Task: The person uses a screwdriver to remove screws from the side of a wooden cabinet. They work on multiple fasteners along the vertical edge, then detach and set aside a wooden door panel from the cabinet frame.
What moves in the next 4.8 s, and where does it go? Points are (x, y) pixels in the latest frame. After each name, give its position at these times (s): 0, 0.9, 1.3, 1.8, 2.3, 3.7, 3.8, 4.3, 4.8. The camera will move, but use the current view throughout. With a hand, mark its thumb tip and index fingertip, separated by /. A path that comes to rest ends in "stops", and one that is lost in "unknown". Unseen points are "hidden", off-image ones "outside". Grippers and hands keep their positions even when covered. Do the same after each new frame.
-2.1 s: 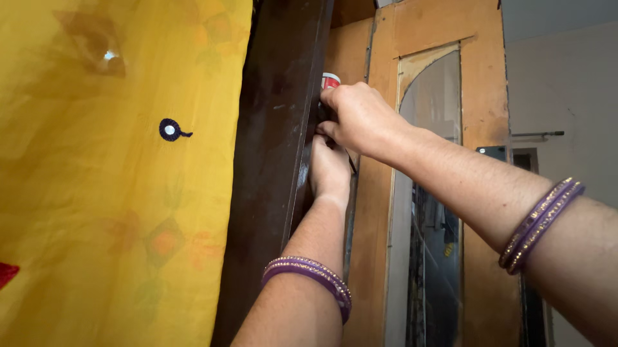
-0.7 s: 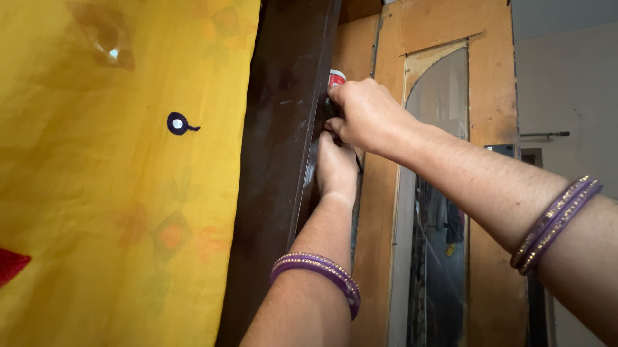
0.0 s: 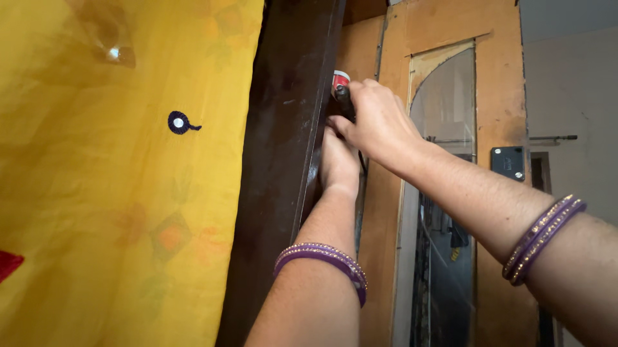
dark-handled screwdriver: (346, 104) (344, 90) (341, 88) (346, 90) (344, 98) (338, 105) (340, 107) (340, 104) (348, 111)
left hand: (344, 126)/(344, 130) (356, 132)/(350, 130) (358, 131)/(350, 130) (362, 130)/(351, 126) (343, 123)/(356, 121) (321, 155)/(328, 136) (328, 164)/(335, 142) (347, 129)/(349, 132) (332, 133)/(346, 125)
right hand: (335, 120)/(349, 101) (336, 100)/(352, 90) (337, 100)/(335, 85) (337, 101)/(341, 81) (334, 110)/(346, 103) (341, 119)/(340, 105) (342, 119)/(336, 101) (341, 119)/(345, 103) (338, 127)/(349, 108)

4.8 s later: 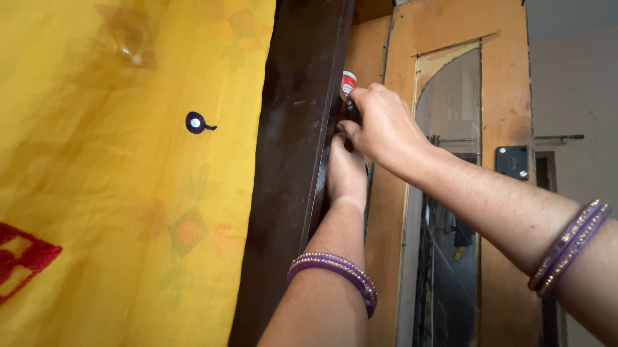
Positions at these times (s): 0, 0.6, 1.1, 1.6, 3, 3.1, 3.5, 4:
dark-handled screwdriver: (352, 111) (357, 111) (361, 152) (353, 211) (366, 252) (366, 255) (349, 272) (322, 274)
left hand: (336, 132)/(351, 124) (367, 137)/(363, 145) (369, 189)/(366, 190) (368, 246)/(361, 242) (346, 278)/(352, 265) (349, 293)/(353, 273) (343, 299)/(346, 290) (339, 292)/(337, 282)
right hand: (342, 127)/(354, 108) (349, 122)/(363, 112) (352, 162)/(368, 159) (347, 227)/(344, 221) (359, 268)/(371, 263) (360, 271)/(370, 264) (345, 287)/(352, 278) (330, 293)/(312, 277)

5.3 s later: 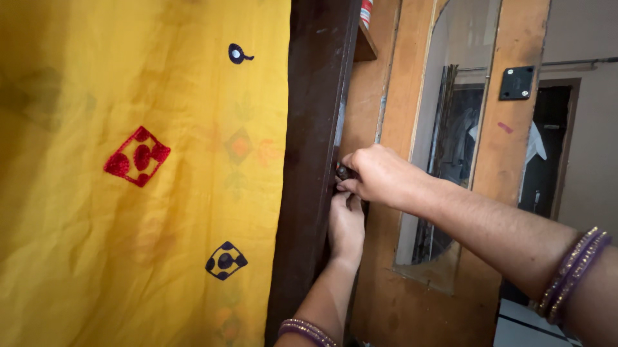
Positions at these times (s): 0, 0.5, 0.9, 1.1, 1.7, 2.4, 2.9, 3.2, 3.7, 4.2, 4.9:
dark-handled screwdriver: (345, 174) (344, 173) (345, 181) (346, 183) (344, 175) (355, 169) (364, 171) (367, 178) (359, 177) (357, 177) (349, 182)
right hand: (340, 187)/(348, 179) (341, 185)/(353, 179) (341, 194)/(349, 186) (343, 197)/(352, 187) (340, 185)/(335, 176) (355, 180)/(346, 173) (364, 181)/(352, 172) (378, 189)/(365, 188) (357, 192)/(362, 181) (347, 188)/(362, 181) (344, 195)/(355, 183)

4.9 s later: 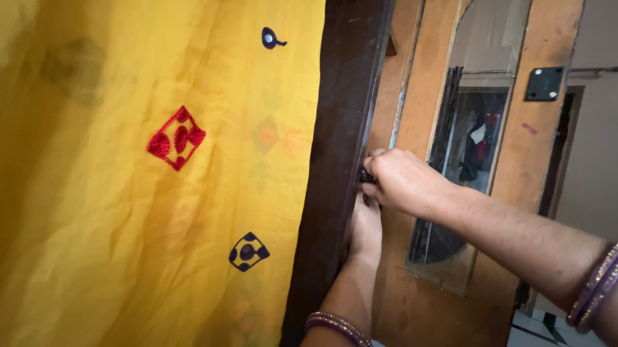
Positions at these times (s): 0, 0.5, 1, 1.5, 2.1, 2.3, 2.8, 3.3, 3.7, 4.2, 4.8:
dark-handled screwdriver: (367, 177) (368, 176) (368, 178) (372, 172) (369, 177) (375, 177) (369, 182) (400, 174) (398, 176) (391, 177) (389, 180)
left hand: (367, 190)/(367, 193) (372, 187)/(363, 184) (370, 184)/(362, 180) (370, 183)/(365, 178) (362, 184)/(364, 176) (373, 186)/(365, 181) (377, 191)/(371, 183) (366, 202)/(367, 193) (366, 203)/(369, 196) stops
right hand: (364, 190)/(376, 178) (365, 190)/(382, 183) (364, 191)/(378, 182) (367, 184)/(371, 168) (363, 189)/(377, 177) (371, 190)/(375, 181) (369, 190)/(365, 176) (402, 183)/(405, 173) (405, 187)/(394, 175) (403, 184)/(394, 177) (397, 187)/(389, 181)

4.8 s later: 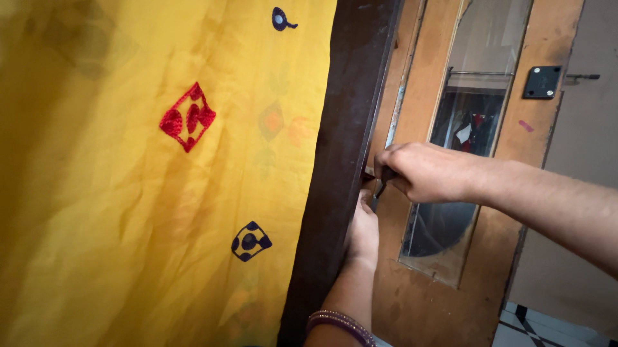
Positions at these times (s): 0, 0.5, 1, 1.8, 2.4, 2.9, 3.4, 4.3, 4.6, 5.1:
dark-handled screwdriver: (386, 176) (387, 173) (387, 173) (392, 171) (387, 175) (374, 181) (374, 178) (373, 172) (369, 169) (370, 166)
left hand: (363, 199)/(364, 192) (364, 199)/(367, 193) (365, 201)/(369, 196) (366, 202)/(370, 197) (376, 196)/(374, 186) (372, 194)/(365, 187) (364, 193)/(358, 182) (369, 183)/(357, 177) (367, 184)/(357, 183) (374, 182)/(365, 177)
right hand: (394, 183)/(385, 177) (393, 182)/(384, 175) (393, 181)/(382, 174) (396, 181)/(384, 173) (395, 179)/(389, 176) (368, 196)/(364, 173) (368, 195)/(368, 183) (365, 183)/(368, 178) (365, 183)/(357, 161) (368, 179)/(374, 170)

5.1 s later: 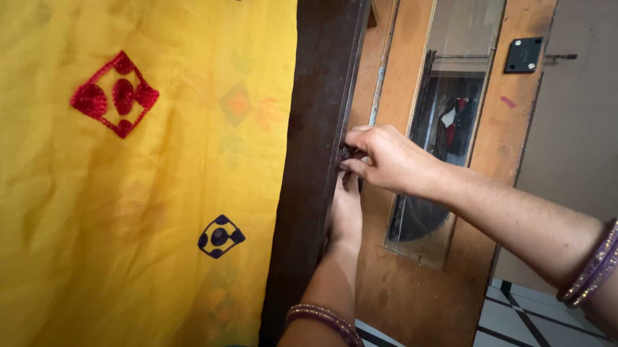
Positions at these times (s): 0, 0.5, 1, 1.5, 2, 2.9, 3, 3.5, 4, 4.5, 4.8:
left hand: (354, 171)/(345, 166) (354, 171)/(345, 167) (353, 173)/(342, 167) (353, 175)/(332, 166) (359, 175)/(343, 166) (357, 178)/(350, 173) (357, 180)/(348, 175) (356, 174)/(341, 170) (347, 180)/(336, 171) (349, 175)/(352, 173) (357, 175)/(350, 174)
right hand: (345, 167)/(351, 159) (345, 169)/(348, 160) (349, 171)/(341, 161) (357, 173)/(346, 165) (364, 171)/(355, 170) (360, 171)/(352, 170) (361, 173)/(357, 172) (348, 177)/(355, 163) (351, 173)/(354, 166) (347, 168)/(353, 157) (347, 172)/(356, 151)

